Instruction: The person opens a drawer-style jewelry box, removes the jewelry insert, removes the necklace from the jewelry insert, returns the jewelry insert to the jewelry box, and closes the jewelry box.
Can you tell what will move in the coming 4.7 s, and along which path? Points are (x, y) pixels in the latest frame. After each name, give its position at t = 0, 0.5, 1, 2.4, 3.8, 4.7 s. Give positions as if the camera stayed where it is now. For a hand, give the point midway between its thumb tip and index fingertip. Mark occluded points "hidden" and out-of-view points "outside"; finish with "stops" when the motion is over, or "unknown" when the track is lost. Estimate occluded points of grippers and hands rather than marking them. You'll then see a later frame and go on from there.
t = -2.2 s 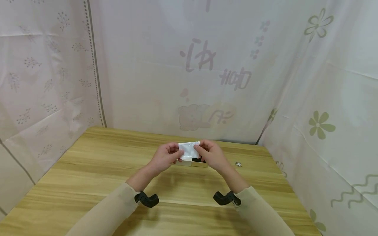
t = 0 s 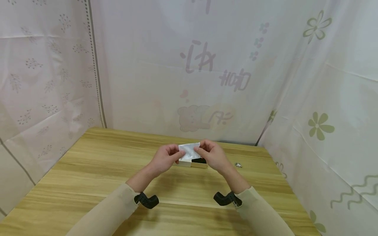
white jewelry insert pouch: (189, 151) (190, 153) (187, 149) (200, 140) (206, 140) (205, 147)
white drawer-style jewelry box: (191, 163) (191, 163) (191, 163) (191, 163) (191, 156) (190, 156)
right hand: (202, 150) (201, 148) (201, 151) (213, 143) (218, 143) (218, 147)

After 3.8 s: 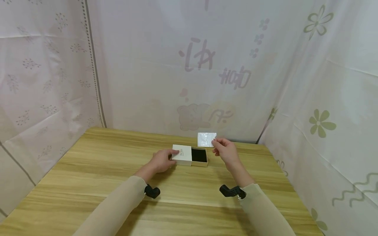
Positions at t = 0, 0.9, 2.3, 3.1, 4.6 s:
white jewelry insert pouch: (206, 139) (206, 146) (198, 153) stops
right hand: (219, 142) (218, 146) (207, 153) (211, 153) (214, 158)

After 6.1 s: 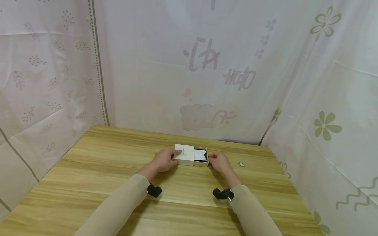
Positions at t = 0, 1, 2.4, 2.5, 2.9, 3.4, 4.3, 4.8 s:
right hand: (214, 158) (211, 157) (209, 157) (209, 157) (208, 157) (207, 157) (205, 156) (200, 156)

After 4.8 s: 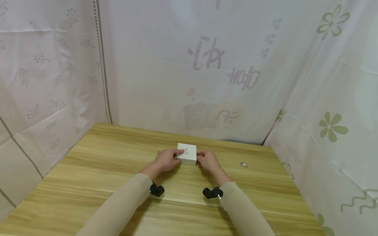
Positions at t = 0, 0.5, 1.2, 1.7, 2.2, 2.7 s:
white drawer-style jewelry box: (187, 153) (187, 153) (187, 153) (187, 153) (181, 146) (179, 141)
left hand: (189, 155) (190, 156) (189, 155) (193, 159) (186, 150) (184, 145)

